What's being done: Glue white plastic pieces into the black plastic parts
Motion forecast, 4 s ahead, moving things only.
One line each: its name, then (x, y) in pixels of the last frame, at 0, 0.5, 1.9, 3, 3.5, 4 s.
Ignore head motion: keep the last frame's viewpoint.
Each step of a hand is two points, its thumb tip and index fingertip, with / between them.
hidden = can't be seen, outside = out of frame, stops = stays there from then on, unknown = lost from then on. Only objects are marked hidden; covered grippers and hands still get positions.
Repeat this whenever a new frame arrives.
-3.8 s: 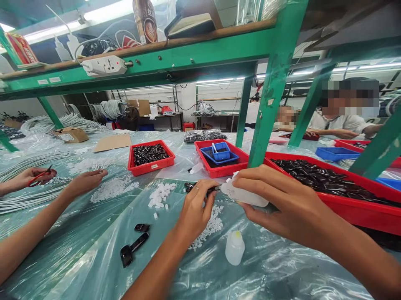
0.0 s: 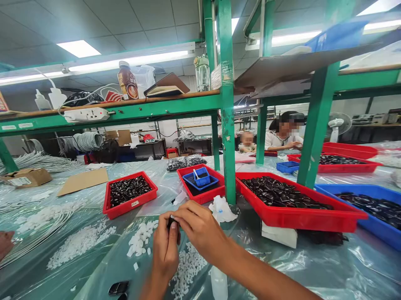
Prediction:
glossy black plastic part: (171, 222) (175, 223) (152, 223) hidden hidden (181, 228)
left hand: (174, 221)/(178, 221) (178, 223)/(180, 218) (161, 215)/(159, 219) unknown
right hand: (178, 216)/(169, 218) (178, 219)/(175, 223) (191, 228)/(185, 233) unknown

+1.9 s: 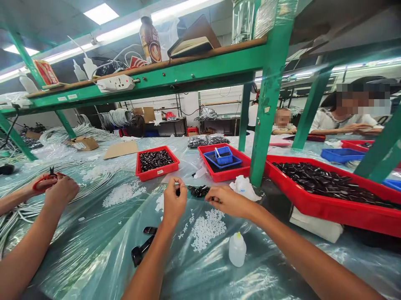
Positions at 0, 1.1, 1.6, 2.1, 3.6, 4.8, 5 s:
glossy black plastic part: (177, 189) hidden hidden (205, 197) (205, 202) (190, 199) (199, 197)

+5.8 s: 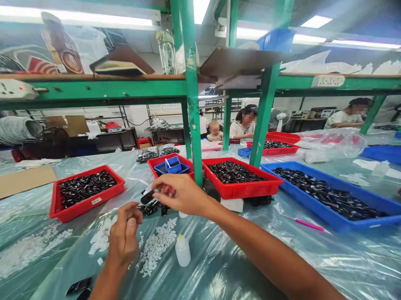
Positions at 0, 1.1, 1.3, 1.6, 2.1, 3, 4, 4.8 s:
translucent glue bottle with white nozzle: (183, 213) (183, 213) (183, 213) (183, 213) (183, 213) (183, 213) (183, 207) (188, 201)
glossy black plastic part: (79, 287) (79, 287) (79, 287) hidden hidden (87, 274) (165, 205) (168, 205)
left hand: (135, 214)/(139, 206) (107, 209)/(111, 215) (119, 207)/(119, 217) (106, 211)/(105, 218) (123, 218)/(127, 218) (96, 274)/(96, 269) (168, 202)/(170, 199) (169, 203)/(173, 198)
right hand: (153, 197)/(151, 192) (208, 202)/(209, 210) (202, 219)/(197, 211) (195, 226)/(186, 219) (197, 227)/(189, 226) (194, 224)/(184, 215) (184, 215)/(183, 203) (188, 207)/(187, 190)

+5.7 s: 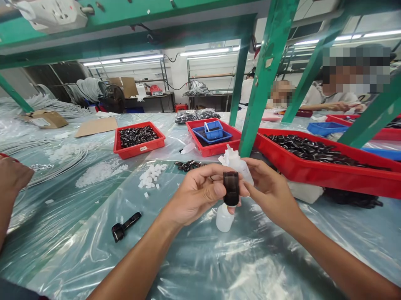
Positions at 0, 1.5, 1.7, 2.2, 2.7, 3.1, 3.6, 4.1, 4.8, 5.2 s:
translucent glue bottle with white nozzle: (241, 171) (239, 169) (239, 169) (239, 169) (249, 163) (263, 164) (269, 164) (276, 166) (282, 171) (287, 173)
glossy black plastic part: (231, 188) (201, 165) (202, 165) (204, 164) (205, 161) (207, 166) (213, 173) (216, 173) (216, 174) (220, 173)
left hand: (229, 185)/(241, 175) (208, 157)/(214, 156) (206, 159)/(214, 155) (208, 158)/(215, 152) (210, 156)/(217, 150) (220, 164)/(227, 156) (219, 172)/(231, 161) (218, 175)/(232, 166) stops
right hand: (238, 178)/(237, 161) (235, 176)/(237, 161) (235, 177)/(236, 162) (235, 177)/(236, 162) (247, 171)/(250, 158) (260, 169)/(253, 156) (264, 169)/(263, 149) (271, 173)/(271, 152) (275, 179)/(277, 155) (277, 181)/(281, 155)

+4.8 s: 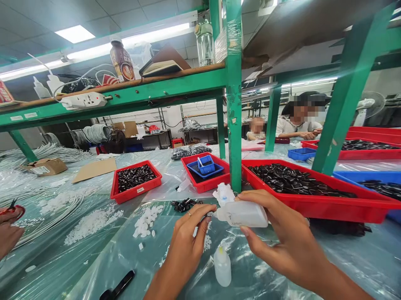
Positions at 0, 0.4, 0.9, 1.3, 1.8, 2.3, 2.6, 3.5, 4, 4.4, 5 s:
translucent glue bottle with white nozzle: (244, 214) (245, 217) (245, 222) (246, 223) (248, 224) (248, 225) (247, 226) (246, 228) (247, 228) (257, 208) (231, 219)
glossy black plastic part: (205, 216) (208, 215) (209, 215) (210, 215) (211, 215) (211, 216) (211, 216) (210, 215) (211, 217) (210, 215) (196, 206)
left hand: (207, 217)/(218, 207) (208, 217)/(219, 207) (207, 217)/(219, 207) (208, 217)/(220, 207) (208, 217)/(221, 206) (208, 218)/(223, 207) (208, 218)/(221, 208) (207, 218)/(219, 207) (207, 218)/(221, 209) (207, 217)/(219, 207) (197, 207)/(203, 201)
right hand: (246, 220)/(240, 200) (248, 221)/(240, 201) (247, 224)/(238, 204) (248, 228)/(239, 208) (250, 229)/(240, 207) (249, 227)/(240, 207) (249, 227)/(239, 210) (249, 229)/(238, 213) (249, 230)/(239, 209) (253, 212)/(254, 196) (227, 225)/(226, 213)

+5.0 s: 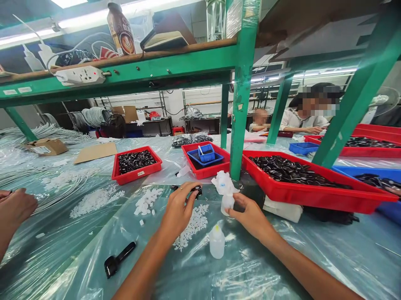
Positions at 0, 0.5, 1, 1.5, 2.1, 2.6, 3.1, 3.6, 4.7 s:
glossy black plastic part: (195, 189) (181, 184) (183, 185) (183, 184) (171, 182) (159, 182) (161, 181) (177, 180) (178, 184)
left hand: (196, 190)/(203, 185) (184, 183)/(189, 179) (185, 185)/(191, 180) (185, 185)/(189, 179) (171, 182)/(174, 174) (159, 184)/(164, 174) (161, 183)/(165, 173) (180, 180)/(188, 179) (185, 182)/(189, 190)
right hand: (224, 208)/(224, 198) (254, 182)/(262, 211) (268, 174)/(233, 176) (239, 191)/(226, 184) (183, 191)/(179, 191) unknown

